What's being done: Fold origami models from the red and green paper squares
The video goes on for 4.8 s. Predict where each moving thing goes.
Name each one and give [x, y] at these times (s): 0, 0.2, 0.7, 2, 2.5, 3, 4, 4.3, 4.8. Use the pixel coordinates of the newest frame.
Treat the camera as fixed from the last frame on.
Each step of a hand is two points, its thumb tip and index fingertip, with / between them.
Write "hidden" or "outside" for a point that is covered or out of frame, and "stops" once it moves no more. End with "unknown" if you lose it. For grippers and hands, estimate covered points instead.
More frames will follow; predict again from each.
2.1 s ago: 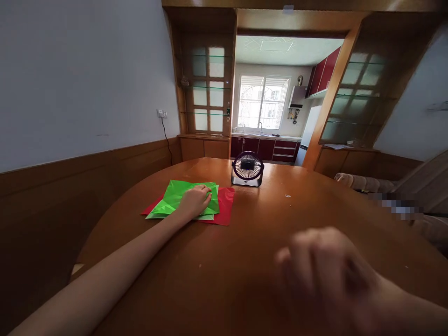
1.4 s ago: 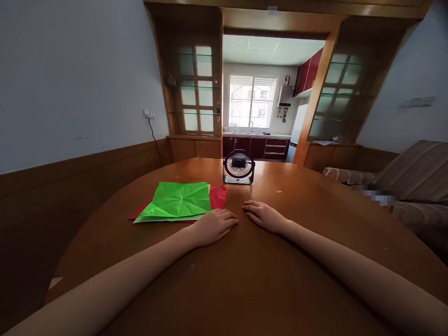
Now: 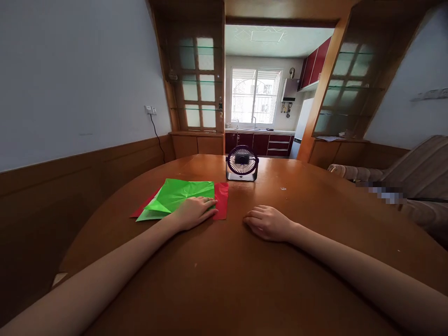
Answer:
bright green paper square: [185, 196] [188, 192] [213, 201] [250, 210] [257, 209] [254, 206] [252, 210] stops
left hand: [217, 210]/[218, 205] [217, 206]/[215, 210] [223, 220]/[226, 219] [230, 235]/[243, 219] [234, 217]/[240, 221] [235, 214]/[232, 214] [267, 215]/[267, 206] [266, 216]/[264, 203] [250, 220]/[242, 199]
right hand: [250, 224]/[245, 226] [242, 215]/[235, 212] [240, 215]/[229, 205] [270, 223]/[261, 221] [297, 225]/[275, 213] [276, 203]/[273, 208] [274, 209]/[272, 205] [269, 213]/[262, 200] [267, 217]/[262, 201]

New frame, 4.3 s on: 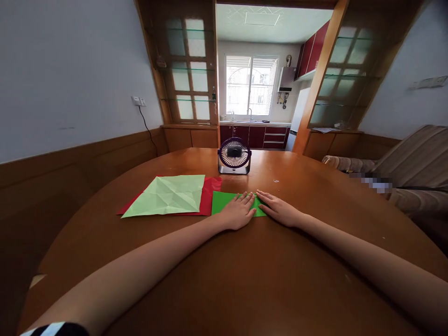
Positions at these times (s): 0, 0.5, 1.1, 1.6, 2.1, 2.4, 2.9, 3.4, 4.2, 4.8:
bright green paper square: [242, 204] [243, 205] [241, 203] [239, 205] [240, 205] [239, 205] [240, 198] [243, 205] [227, 201] [233, 215]
left hand: [257, 210]/[255, 197] [240, 215]/[233, 194] [238, 214]/[230, 194] [237, 214]/[227, 193] [230, 209]/[227, 190] [225, 203]/[227, 188] [231, 190]/[227, 186] [234, 189]/[224, 190] [206, 181]/[204, 183] [238, 213]/[237, 201]
right hand: [260, 207]/[253, 194] [257, 211]/[253, 194] [236, 211]/[235, 198] [247, 211]/[248, 192] [249, 209]/[249, 190] [249, 210]/[249, 187] [252, 207]/[252, 180] [262, 200]/[255, 194] [257, 223]/[249, 219] [252, 214]/[241, 205]

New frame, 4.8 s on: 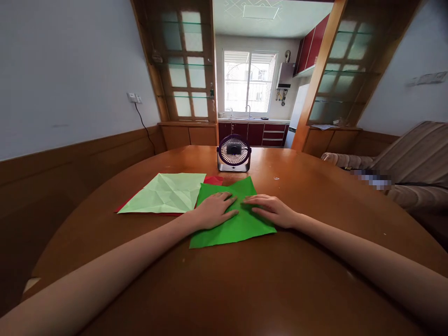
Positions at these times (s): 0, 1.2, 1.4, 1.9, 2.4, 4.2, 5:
bright green paper square: [233, 213] [243, 206] [244, 207] [238, 212] [238, 211] [238, 211] [238, 207]
left hand: [238, 212]/[238, 199] [240, 214]/[241, 200] [241, 215]/[243, 202] [240, 216]/[238, 210] [237, 213]/[235, 211] [224, 215]/[220, 219] [233, 235]/[240, 223]
right hand: [253, 212]/[242, 203] [256, 213]/[253, 190] [258, 207]/[252, 193] [262, 207]/[254, 204] [261, 211]/[254, 203] [260, 211]/[254, 204] [264, 226]/[252, 214]

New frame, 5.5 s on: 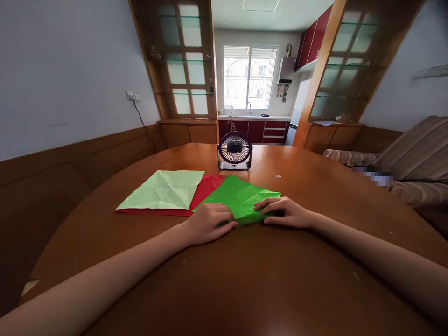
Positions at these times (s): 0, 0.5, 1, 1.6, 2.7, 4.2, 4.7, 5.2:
bright green paper square: [239, 201] [237, 200] [237, 199] [238, 200] [239, 199] [263, 213] [259, 221] [255, 227]
left hand: [236, 223]/[230, 227] [235, 220]/[225, 223] [238, 221]/[247, 215] [240, 228]/[248, 211] [246, 227]/[246, 220] [229, 214]/[237, 221] [247, 216]/[251, 207] [243, 218]/[251, 216]
right hand: [266, 225]/[259, 220] [261, 212]/[266, 215] [262, 213]/[264, 213] [261, 229]/[244, 227] [275, 218]/[276, 224] [269, 191]/[267, 190] [264, 209]/[263, 203] [263, 194]/[266, 189]

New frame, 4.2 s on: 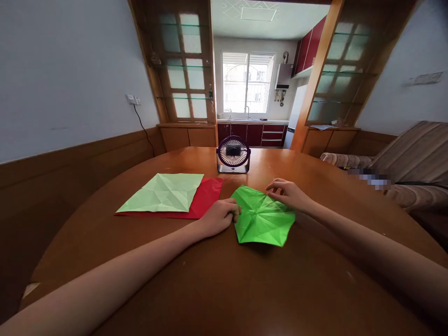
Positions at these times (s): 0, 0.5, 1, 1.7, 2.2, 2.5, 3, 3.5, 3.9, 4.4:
bright green paper square: [260, 216] [257, 223] [254, 229] [253, 230] [253, 231] [254, 231] [254, 235] stops
left hand: [228, 216]/[235, 223] [245, 218]/[249, 210] [242, 220]/[250, 218] [243, 220]/[249, 208] [243, 219]/[248, 206] [243, 219]/[250, 208] [244, 221]/[250, 208] [244, 222]/[251, 207] [244, 222]/[253, 210] [250, 212]/[256, 203]
right hand: [267, 193]/[265, 193] [262, 211]/[261, 205] [261, 196]/[264, 192] [260, 205]/[264, 195] [261, 199]/[262, 193] [261, 199]/[262, 196] [261, 206]/[256, 204] [266, 223]/[257, 218] [268, 226]/[251, 221] [268, 225]/[251, 221]

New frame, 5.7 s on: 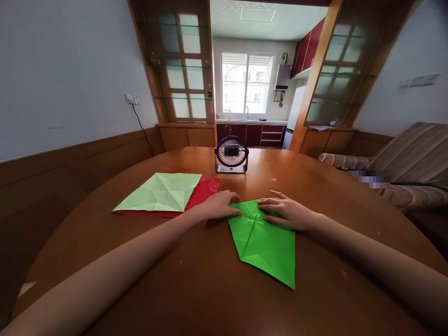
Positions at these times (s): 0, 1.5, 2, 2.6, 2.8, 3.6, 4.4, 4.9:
bright green paper square: [263, 235] [244, 206] [243, 207] [243, 207] [243, 206] [240, 199] stops
left hand: [243, 214]/[241, 202] [232, 232]/[238, 211] [233, 228]/[235, 215] [227, 221]/[236, 217] [227, 220]/[235, 217] [227, 206]/[225, 195] [243, 207]/[246, 202] [247, 209]/[247, 197]
right hand: [266, 222]/[256, 212] [270, 214]/[258, 213] [271, 222]/[260, 213] [270, 219]/[258, 214] [270, 217]/[260, 215] [263, 202]/[269, 210] [262, 203]/[264, 205] [261, 212]/[252, 211]

